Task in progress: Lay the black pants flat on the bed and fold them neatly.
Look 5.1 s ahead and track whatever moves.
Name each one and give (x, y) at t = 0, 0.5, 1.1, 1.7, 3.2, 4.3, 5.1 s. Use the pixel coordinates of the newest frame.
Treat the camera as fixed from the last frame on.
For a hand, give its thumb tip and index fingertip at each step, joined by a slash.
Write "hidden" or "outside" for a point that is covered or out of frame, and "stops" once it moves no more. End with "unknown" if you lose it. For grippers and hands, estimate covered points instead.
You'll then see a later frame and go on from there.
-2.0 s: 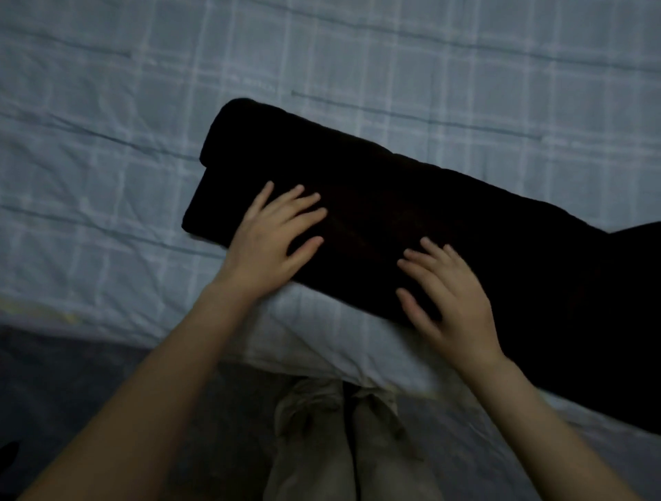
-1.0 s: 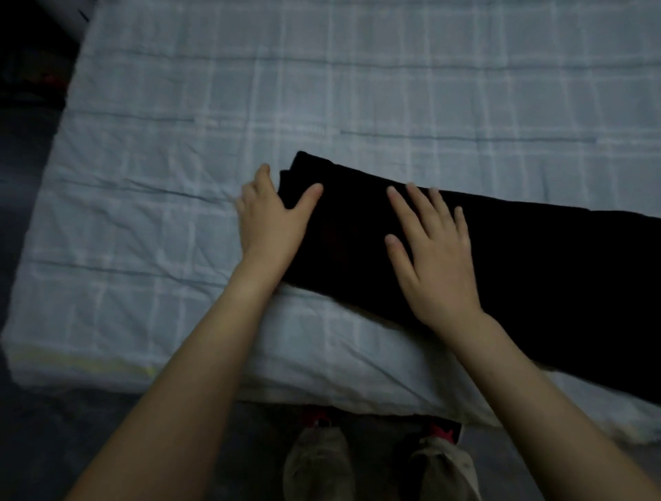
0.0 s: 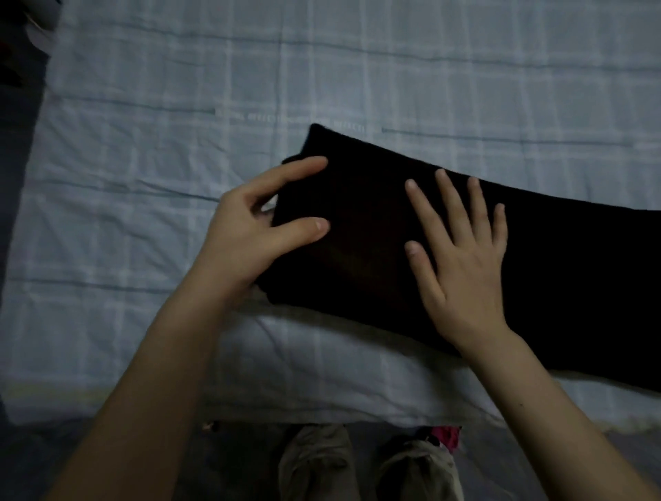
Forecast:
black pants: (527, 279) (493, 293) (463, 297) (474, 291) outside outside outside
left hand: (322, 226)/(316, 164) (294, 195)/(277, 195) (264, 229)/(236, 268) (319, 264)/(316, 222) outside outside (555, 310)/(564, 262)
right hand: (413, 235)/(419, 181) (354, 270)/(352, 227) (351, 266)/(350, 222) (359, 264)/(361, 221) outside outside (604, 298)/(619, 254)

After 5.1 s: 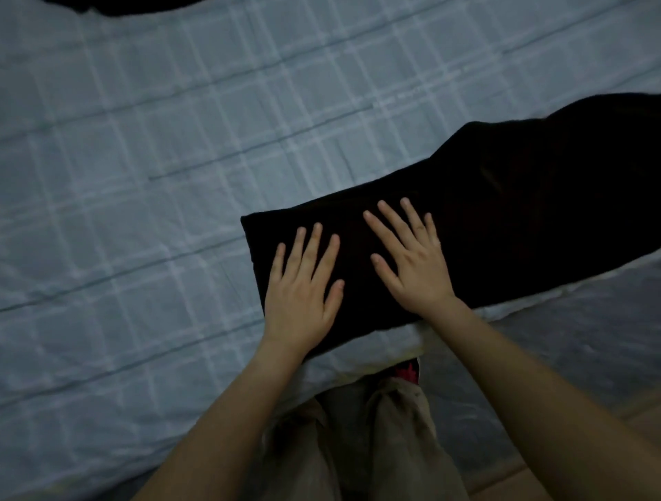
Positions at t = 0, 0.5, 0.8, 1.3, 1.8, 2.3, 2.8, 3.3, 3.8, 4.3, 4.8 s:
black pants: (465, 222) (465, 222) (470, 224) (439, 238) (618, 194) outside outside outside outside outside outside
left hand: (337, 279)/(330, 236) (323, 271)/(317, 230) (293, 285)/(257, 244) (312, 302)/(271, 237) (485, 252)/(452, 148) outside/(660, 84) outside outside outside (634, 140)/(622, 107) (494, 119)/(513, 112)
right hand: (374, 253)/(370, 213) (379, 249)/(375, 209) (398, 256)/(397, 212) (396, 253)/(397, 210) (562, 203)/(574, 156) (617, 194)/(617, 154) outside outside outside outside (564, 212)/(586, 165)

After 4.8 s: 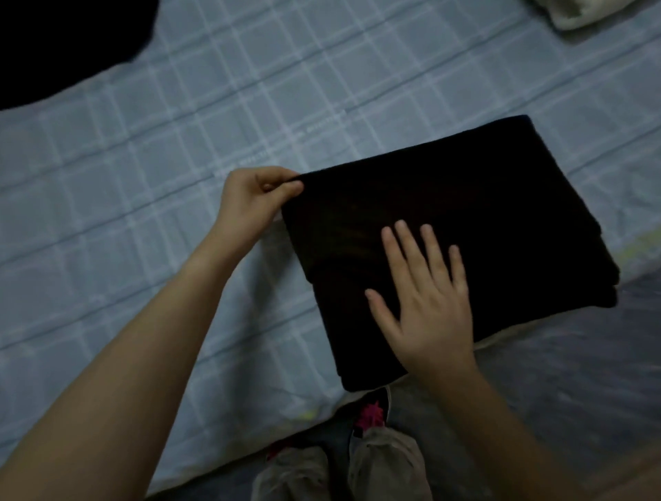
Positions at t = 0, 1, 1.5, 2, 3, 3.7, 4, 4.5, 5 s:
black pants: (444, 243) (426, 247) (439, 246) (439, 246) outside outside outside outside (656, 67)
left hand: (298, 187)/(306, 182) (292, 203)/(286, 180) (311, 205)/(294, 173) (366, 253)/(341, 207) unknown
right hand: (373, 285)/(392, 231) (333, 339)/(380, 281) (350, 324)/(371, 258) (468, 226)/(471, 169) unknown

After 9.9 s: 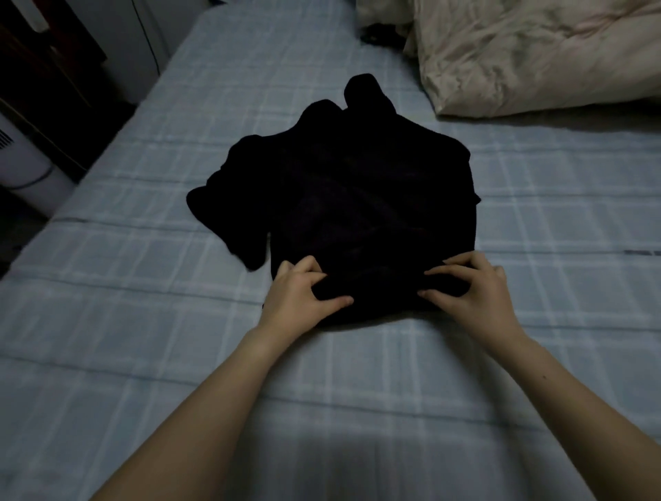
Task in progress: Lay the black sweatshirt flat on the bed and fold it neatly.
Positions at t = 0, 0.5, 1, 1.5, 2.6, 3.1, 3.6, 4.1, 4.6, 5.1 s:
black sweatshirt with white lettering: (356, 207) (346, 337) outside outside outside outside outside outside outside (320, 497)
left hand: (354, 299)/(342, 292) outside outside outside outside/(156, 453) (152, 430)/(138, 353) outside/(6, 447) (80, 400)/(93, 366) outside outside
right hand: (418, 295)/(424, 276) outside outside outside outside outside outside outside/(60, 496) outside outside

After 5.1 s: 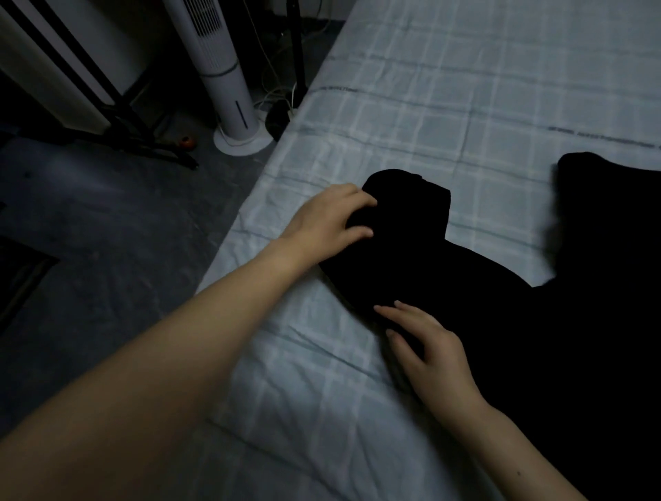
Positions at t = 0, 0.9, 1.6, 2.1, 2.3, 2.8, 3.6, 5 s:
black sweatshirt with white lettering: (599, 362) (618, 386) (618, 386) outside outside outside outside outside
left hand: (370, 227)/(371, 201) (391, 293)/(400, 262) outside outside outside outside outside outside
right hand: (392, 331)/(375, 306) (418, 301)/(419, 266) outside outside outside outside outside outside

